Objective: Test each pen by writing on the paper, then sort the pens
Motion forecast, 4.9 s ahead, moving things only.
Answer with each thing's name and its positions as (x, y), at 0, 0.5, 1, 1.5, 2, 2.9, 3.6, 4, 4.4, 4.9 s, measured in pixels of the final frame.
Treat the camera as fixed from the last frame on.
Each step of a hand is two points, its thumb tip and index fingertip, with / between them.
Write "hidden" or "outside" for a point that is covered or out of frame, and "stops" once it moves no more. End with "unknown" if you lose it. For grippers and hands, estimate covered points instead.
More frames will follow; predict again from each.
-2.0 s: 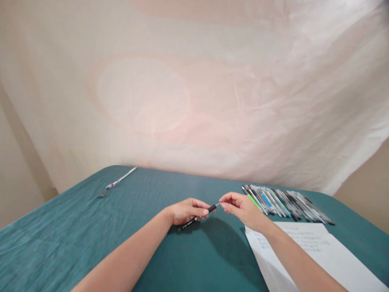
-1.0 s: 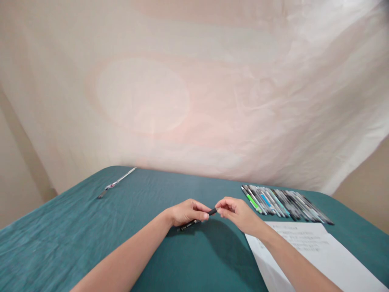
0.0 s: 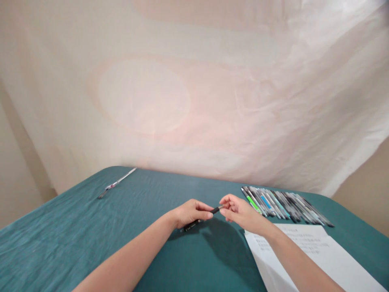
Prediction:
black pen: (201, 219) (204, 220) (205, 220) (206, 221) (208, 226) (208, 207) (221, 208) (287, 213) (344, 237) (360, 251)
left hand: (213, 218)/(217, 215) (216, 218)/(220, 216) (217, 214)/(220, 215) (219, 217)/(222, 216) (221, 221)/(222, 221) (207, 195)/(209, 194) (213, 197)/(215, 196) (267, 274)/(268, 264) outside/(275, 273) (260, 289)/(279, 277)
right hand: (222, 209)/(221, 207) (224, 207)/(222, 209) (227, 206)/(224, 205) (226, 204)/(225, 211) (225, 208)/(228, 214) (213, 237)/(204, 220) (219, 220)/(213, 199) (275, 212)/(270, 214) (330, 232)/(319, 228) (332, 237)/(326, 234)

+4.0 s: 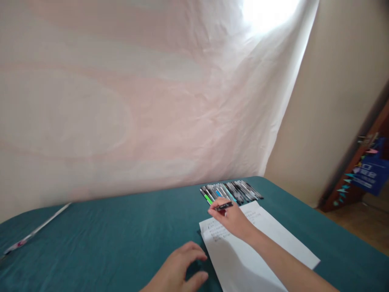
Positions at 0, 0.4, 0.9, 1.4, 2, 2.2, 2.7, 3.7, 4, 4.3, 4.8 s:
black pen: (221, 208) (264, 210) (273, 216) (275, 211) stops
left hand: (206, 273)/(210, 261) outside/(222, 265) (209, 289)/(223, 267) (210, 283)/(224, 264) stops
right hand: (212, 210)/(211, 213) (256, 209)/(252, 208) (258, 213)/(257, 211) (260, 213)/(262, 216) (261, 212)/(264, 218) stops

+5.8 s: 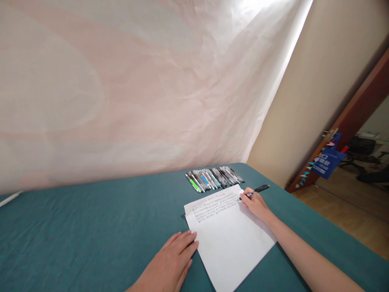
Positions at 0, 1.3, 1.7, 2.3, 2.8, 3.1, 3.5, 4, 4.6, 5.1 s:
black pen: (253, 192) (252, 201) (269, 197) (251, 192) (250, 190) (244, 186) (240, 171) (232, 173) hidden hidden
white sheets of paper with handwriting: (230, 232) (232, 230) (260, 229) (249, 228) stops
right hand: (243, 195)/(245, 201) (251, 198)/(249, 193) (272, 195)/(267, 188) (251, 192)/(249, 189) (250, 192)/(247, 186) (245, 185)/(241, 176) (238, 167)/(241, 157) (227, 168)/(227, 167) (222, 172)/(223, 171) (222, 172)/(223, 172)

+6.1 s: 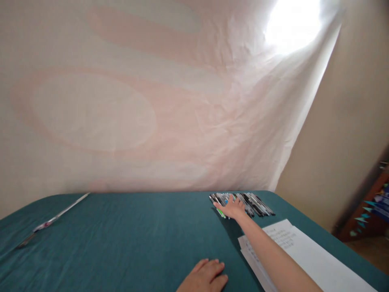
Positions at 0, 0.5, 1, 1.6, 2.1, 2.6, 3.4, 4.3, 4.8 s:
bunch of mixed pens with green and blue ones: (227, 205) (227, 206) (225, 206) (222, 207) (208, 221) (178, 254) (70, 222) (78, 224) (81, 226)
left hand: outside/(228, 280) outside/(229, 280) outside/(230, 281) outside/(229, 281) (202, 245)/(201, 235) (180, 227)/(188, 235) (92, 214)/(87, 212) (110, 213)/(87, 209) (109, 216)/(91, 210)
right hand: (217, 204)/(233, 196) (216, 204)/(231, 196) (216, 205)/(227, 197) (220, 212)/(222, 199) (206, 225)/(203, 211) unknown

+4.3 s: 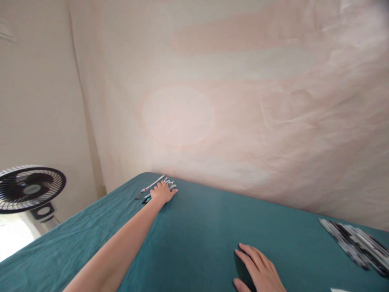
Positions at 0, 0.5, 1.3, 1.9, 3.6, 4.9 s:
bunch of black and gray pens: (359, 245) (359, 245) (359, 245) (359, 245) (364, 247) (211, 239)
left hand: (177, 190)/(164, 183) (176, 192)/(166, 184) (168, 197)/(161, 188) (169, 200)/(165, 189) unknown
right hand: (238, 281)/(236, 254) (239, 281)/(236, 254) (239, 280)/(237, 253) (239, 280)/(236, 253) (356, 242)/(353, 237) (210, 247)/(206, 221)

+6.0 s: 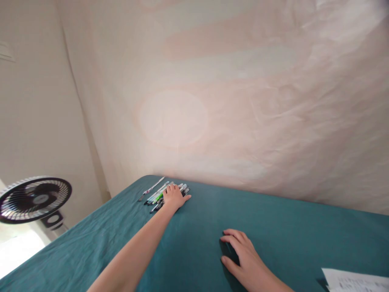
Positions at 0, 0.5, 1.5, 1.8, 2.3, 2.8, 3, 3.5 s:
gray pen with black grip: hidden hidden (187, 203) (187, 203) (192, 204) (226, 233) (222, 236) (206, 232)
left hand: (190, 195)/(177, 187) (188, 196)/(181, 187) (189, 204)/(187, 197) (190, 206)/(189, 203) (192, 205)/(194, 200) (229, 230)/(228, 226) (227, 230)/(226, 227) (211, 210)/(213, 215)
right hand: (227, 258)/(221, 243) (226, 258)/(221, 243) (227, 259)/(222, 245) (227, 259)/(222, 245) (227, 259)/(218, 250) (240, 217)/(234, 221) (230, 208)/(227, 214) (210, 203)/(208, 212)

